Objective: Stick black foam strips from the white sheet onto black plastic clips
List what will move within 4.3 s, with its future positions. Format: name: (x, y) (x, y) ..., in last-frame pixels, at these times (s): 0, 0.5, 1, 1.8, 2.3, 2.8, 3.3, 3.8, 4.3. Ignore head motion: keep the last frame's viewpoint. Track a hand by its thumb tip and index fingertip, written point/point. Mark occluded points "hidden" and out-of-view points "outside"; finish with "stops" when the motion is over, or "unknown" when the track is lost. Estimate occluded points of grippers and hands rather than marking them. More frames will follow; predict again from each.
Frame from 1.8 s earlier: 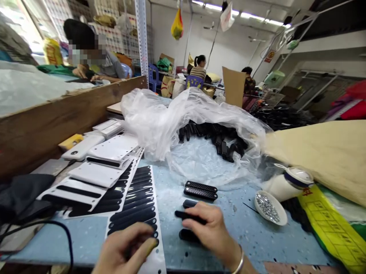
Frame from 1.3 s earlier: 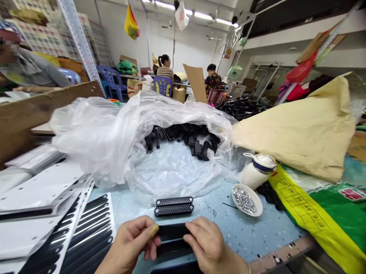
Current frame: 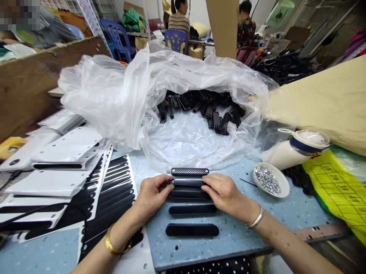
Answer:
white sheet of foam strips: (113, 213) (113, 213) (113, 213) (113, 213) (113, 213) (113, 213) (113, 213) (113, 213) (106, 238)
left hand: (173, 185)/(175, 180) (172, 185)/(174, 180) (172, 186)/(175, 182) (173, 186)/(174, 182) (172, 185)/(174, 178) (172, 185)/(174, 181) (173, 184)/(175, 183) (172, 184)/(175, 180) outside
right hand: (204, 186)/(199, 185) (202, 185)/(198, 185) (201, 185)/(199, 186) (201, 184)/(199, 187) (201, 183)/(199, 186) (200, 183)/(197, 185) (203, 184)/(197, 181) (220, 179)/(216, 181) outside

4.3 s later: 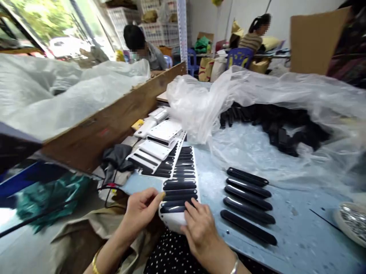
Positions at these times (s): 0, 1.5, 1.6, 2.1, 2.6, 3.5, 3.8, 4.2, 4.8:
black plastic clip: (248, 177) (248, 177) (248, 177) (248, 177) (244, 173) (239, 174) stops
black foam strip: (177, 209) (235, 204) (248, 201) (266, 178) (252, 173) (239, 172) stops
white sheet of foam strips: (181, 190) (183, 170) stops
right hand: (184, 226)/(180, 213) (233, 206)/(231, 198) (250, 207)/(246, 196) (278, 185)/(274, 183) (267, 179)/(264, 174) (254, 173)/(251, 171) stops

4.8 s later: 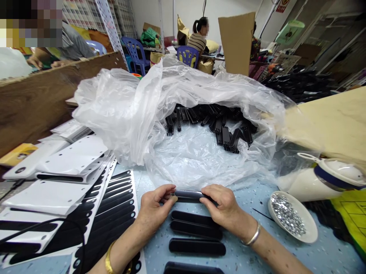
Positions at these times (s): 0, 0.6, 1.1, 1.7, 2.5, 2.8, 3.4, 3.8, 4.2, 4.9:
black plastic clip: (189, 198) (189, 197) (190, 198) (189, 197) (192, 196) (196, 196) (197, 207) (200, 209) (199, 215) (203, 214)
black plastic clip: (196, 218) (196, 218) (196, 218) (196, 218) (196, 218) (196, 218) (196, 218) (201, 226) (199, 229) (203, 225)
black plastic clip: (196, 229) (196, 229) (196, 229) (196, 229) (196, 229) (196, 229) (196, 229) (200, 239) (201, 248) (211, 257)
black plastic clip: (197, 247) (197, 247) (197, 247) (197, 247) (197, 247) (197, 247) (197, 247) (197, 247) (200, 254) (209, 262)
black foam strip: (189, 195) (189, 194) (190, 195) (189, 194) (192, 194) (196, 194) (197, 205) hidden hidden hidden
left hand: (175, 196)/(177, 188) (175, 196)/(177, 190) (175, 197)/(181, 194) (173, 196)/(180, 188) (175, 196)/(182, 193) (176, 196)/(181, 191) (184, 201)/(185, 195) (188, 217)/(197, 206) (184, 221)/(199, 209) (194, 231)/(198, 210)
right hand: (202, 196)/(199, 197) (202, 197)/(199, 199) (202, 196)/(199, 198) (202, 197)/(199, 197) (203, 197)/(199, 193) (230, 190)/(227, 194) (210, 200)/(210, 207) (206, 211)/(200, 210) (207, 218)/(198, 209) outside/(205, 216)

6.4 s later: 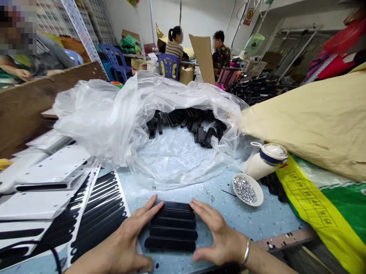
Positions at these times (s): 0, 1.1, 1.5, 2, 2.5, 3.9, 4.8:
black plastic clip: (170, 245) (179, 189) (175, 248) (170, 255) (161, 265) (160, 243) (167, 252)
left hand: (145, 248)/(160, 203) (178, 206)/(178, 201) (172, 242)/(172, 237) (172, 262)/(173, 253) (170, 268)/(172, 269) (148, 229)/(152, 225) (145, 263)/(158, 205)
right hand: (194, 252)/(192, 204) (171, 193)/(169, 201) (168, 267)/(159, 270) (164, 266)/(167, 271) (165, 269)/outside (177, 257)/(173, 243) (184, 262)/(187, 205)

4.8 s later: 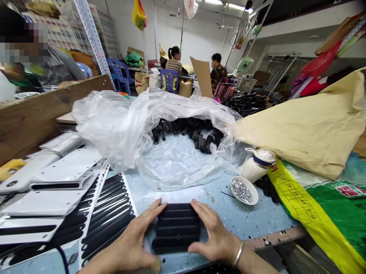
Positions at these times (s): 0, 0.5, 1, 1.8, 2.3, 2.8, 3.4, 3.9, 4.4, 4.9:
black plastic clip: (178, 206) (176, 207) (169, 197) (165, 195) (169, 193) (174, 197) (176, 195) (177, 191) stops
black plastic clip: (178, 214) (176, 214) (177, 205) (174, 204) (174, 204) (174, 204) (176, 203) (181, 203) stops
black plastic clip: (178, 222) (176, 221) (177, 208) (173, 210) (173, 210) (177, 213) (177, 211) stops
black plastic clip: (177, 232) (176, 233) (177, 220) (176, 228) (176, 228) (176, 228) (176, 228) (175, 227) (178, 219) (178, 219)
black plastic clip: (175, 244) (175, 239) (176, 222) (169, 244) (172, 243) (171, 245) (171, 245) (171, 245) (170, 242) (177, 228)
left hand: (153, 257)/(165, 203) (155, 249)/(160, 202) (154, 200)/(160, 226) (154, 195)/(154, 229) (156, 249)/(157, 232) (160, 211)/(161, 211) (163, 211)/(165, 207) (156, 232)/(163, 229) (154, 235)/(158, 222) (161, 224)/(156, 234)
right hand: (189, 254)/(191, 203) (197, 255)/(192, 209) (190, 193)/(197, 223) (183, 194)/(179, 195) (177, 196)/(178, 198) (183, 194)/(178, 197) (185, 197)/(181, 195) (200, 241)/(190, 231) (198, 238)/(198, 237) (194, 229)/(196, 238)

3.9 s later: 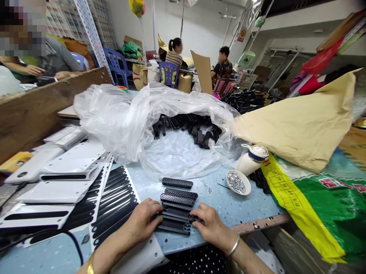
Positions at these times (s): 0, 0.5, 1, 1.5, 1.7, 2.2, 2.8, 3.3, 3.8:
black plastic clip: (177, 183) (177, 183) (177, 183) (177, 183) (177, 183) (178, 181) (183, 190) stops
black plastic clip: (181, 193) (181, 193) (181, 193) (181, 192) (178, 190) (178, 186) (183, 197) stops
black plastic clip: (178, 200) (178, 200) (178, 200) (178, 198) (177, 197) (178, 192) (182, 204) stops
black plastic clip: (176, 213) (179, 207) (179, 207) (177, 204) (177, 202) (178, 198) (183, 211) stops
black plastic clip: (173, 227) (172, 225) (178, 215) (177, 213) (176, 209) (177, 206) (183, 218) stops
black foam strip: hidden hidden hidden hidden hidden hidden hidden (115, 251) outside
white sheet of foam strips: (119, 217) (119, 217) (119, 217) (119, 217) (119, 217) (119, 217) (119, 217) (119, 237) (121, 260)
left hand: (159, 217)/(165, 215) (158, 220)/(161, 209) (163, 210)/(159, 219) (158, 213)/(164, 185) (162, 212)/(166, 187) (166, 181)/(166, 174) (149, 207)/(153, 196) outside outside
right hand: (198, 225)/(189, 217) (196, 222)/(196, 221) (193, 215)/(194, 223) (188, 225)/(197, 194) (185, 217)/(189, 191) (194, 178)/(189, 178) (200, 197)/(196, 194) (125, 266)/(115, 261) outside

